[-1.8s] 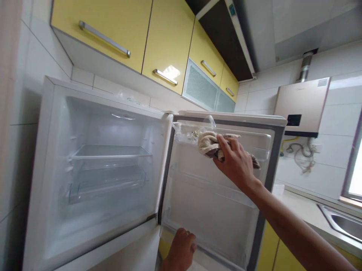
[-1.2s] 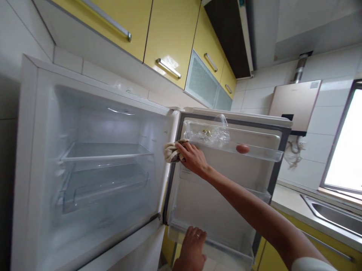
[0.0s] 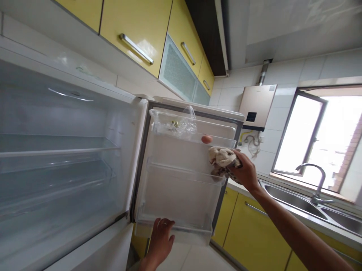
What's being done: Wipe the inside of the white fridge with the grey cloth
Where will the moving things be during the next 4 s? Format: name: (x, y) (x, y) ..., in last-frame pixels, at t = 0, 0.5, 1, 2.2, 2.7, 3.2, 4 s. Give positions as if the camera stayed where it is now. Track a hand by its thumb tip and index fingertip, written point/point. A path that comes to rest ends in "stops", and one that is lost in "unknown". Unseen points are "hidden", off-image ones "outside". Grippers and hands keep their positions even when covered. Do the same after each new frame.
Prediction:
grey and cream patterned cloth: (222, 161) (241, 151) (243, 159) hidden (253, 159) (248, 203) (195, 202)
left hand: (169, 237)/(175, 223) (170, 235)/(174, 223) (171, 236)/(175, 222) (169, 240)/(174, 223) (172, 241)/(174, 224) (175, 245)/(174, 224) (194, 251)/(178, 219)
right hand: (230, 164)/(230, 151) (242, 150)/(244, 143) (244, 158)/(247, 147) unknown

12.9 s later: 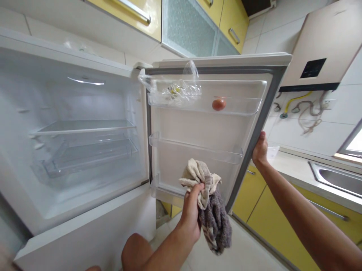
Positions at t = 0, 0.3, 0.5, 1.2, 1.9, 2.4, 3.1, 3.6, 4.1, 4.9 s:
grey and cream patterned cloth: (208, 202) (174, 188) (164, 189) (171, 185) (220, 179) (184, 163) (161, 180) (166, 188) (201, 199) (178, 188)
left hand: (205, 183)/(206, 184) (178, 184)/(172, 182) (171, 185)/(162, 183) (157, 207)/(168, 192) (174, 204)/(179, 193) (177, 209)/(182, 194) (179, 218)/(182, 195) (178, 216)/(180, 193) (175, 215)/(179, 192) (179, 215)/(180, 193)

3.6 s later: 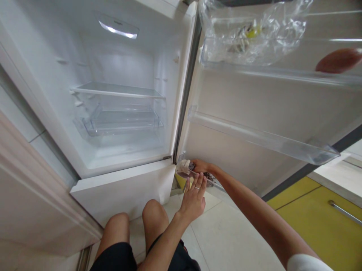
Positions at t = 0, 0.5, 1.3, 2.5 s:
grey and cream patterned cloth: (190, 169) (232, 190) (202, 171) (210, 159)
right hand: (192, 175)/(188, 173) (224, 193)/(221, 189) (200, 170)/(199, 168) (216, 160)/(210, 147)

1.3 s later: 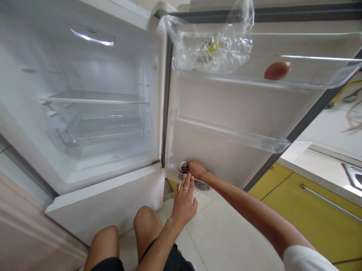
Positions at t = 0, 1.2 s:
grey and cream patterned cloth: (189, 172) (194, 159)
right hand: (187, 171)/(187, 169) (200, 160)/(193, 147)

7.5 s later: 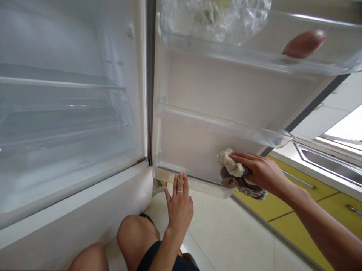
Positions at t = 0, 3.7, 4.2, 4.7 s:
grey and cream patterned cloth: (238, 175) hidden hidden (36, 220)

